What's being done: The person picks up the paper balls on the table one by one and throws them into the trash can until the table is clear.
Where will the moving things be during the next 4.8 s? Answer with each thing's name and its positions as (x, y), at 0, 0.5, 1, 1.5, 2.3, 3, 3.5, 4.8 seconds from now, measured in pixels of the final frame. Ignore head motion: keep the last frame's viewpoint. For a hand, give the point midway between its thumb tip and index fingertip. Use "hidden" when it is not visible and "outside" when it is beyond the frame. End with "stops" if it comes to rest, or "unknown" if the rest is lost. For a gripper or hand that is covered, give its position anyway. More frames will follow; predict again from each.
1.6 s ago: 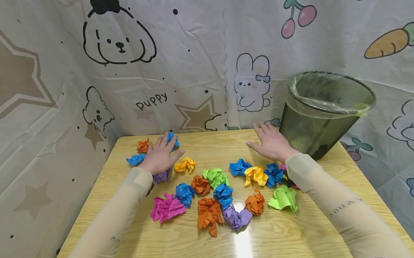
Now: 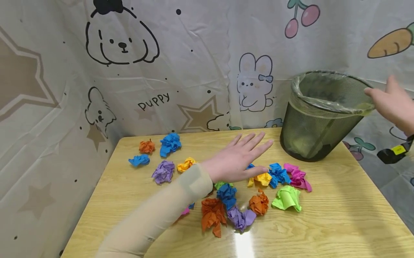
dark mesh trash can: (322, 115) (321, 114) hidden hidden (273, 118) (239, 122) (228, 123) (226, 122)
left hand: (264, 154) (266, 156) (266, 155) (261, 154) (231, 128) (201, 96) (192, 89) (191, 96)
right hand: (372, 83) (359, 95) unknown

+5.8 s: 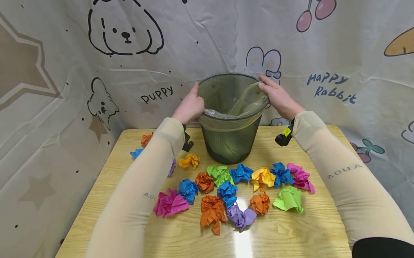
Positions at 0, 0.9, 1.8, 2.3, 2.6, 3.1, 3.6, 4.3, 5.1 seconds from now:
magenta paper ball: (301, 177) (301, 177) (301, 177) (301, 177) (299, 177) (300, 172) (300, 133) (278, 88) (239, 88)
right hand: (254, 80) (255, 84) (279, 131) (288, 174) (284, 175) (287, 172) (286, 135) (265, 90) (231, 92)

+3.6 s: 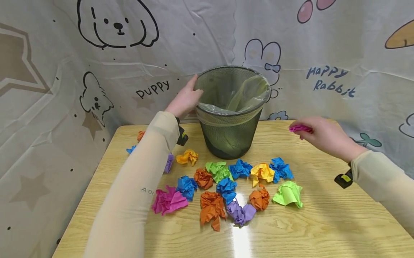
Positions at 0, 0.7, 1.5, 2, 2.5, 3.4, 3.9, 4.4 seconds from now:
magenta paper ball: (300, 129) (279, 83) (238, 83) (233, 92) (232, 139) stops
right hand: (285, 131) (265, 85) (230, 87) (223, 97) (219, 95) (236, 87) (258, 106) (270, 129)

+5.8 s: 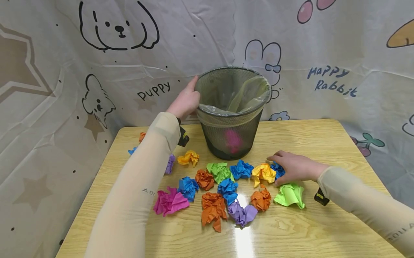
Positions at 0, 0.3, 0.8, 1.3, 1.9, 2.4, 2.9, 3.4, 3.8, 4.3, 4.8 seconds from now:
blue paper ball: (278, 171) (279, 170) (280, 168) (283, 161) (288, 135) (292, 107) (280, 87) (256, 79) (241, 79) (230, 86) (228, 93)
right hand: (263, 169) (266, 169) (270, 168) (274, 159) (278, 134) (282, 105) (269, 85) (247, 77) (234, 78) (224, 84) (224, 93)

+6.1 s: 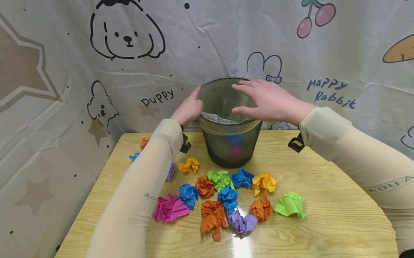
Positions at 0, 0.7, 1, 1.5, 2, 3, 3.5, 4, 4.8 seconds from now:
lime green paper ball: (290, 205) (290, 205) (290, 205) (290, 205) (290, 205) (288, 204) (289, 203) (292, 193) (298, 162)
right hand: (228, 100) (259, 121) (267, 136) (273, 176) (272, 193) (274, 201) (278, 198) (282, 188) (286, 161)

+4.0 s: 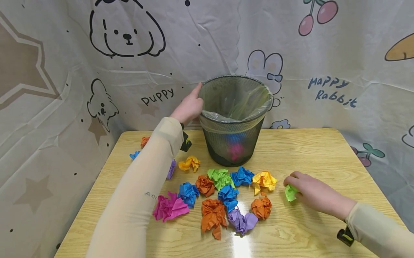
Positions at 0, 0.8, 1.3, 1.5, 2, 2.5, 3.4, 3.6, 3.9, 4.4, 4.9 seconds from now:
lime green paper ball: (292, 192) (298, 162) (297, 143) (296, 130) (283, 102) (264, 86) (233, 92) (230, 94) (229, 98) (228, 101) (227, 132)
right hand: (282, 186) (287, 160) (286, 141) (286, 129) (274, 103) (256, 87) (228, 93) (226, 94) (225, 97) (220, 96) (218, 93)

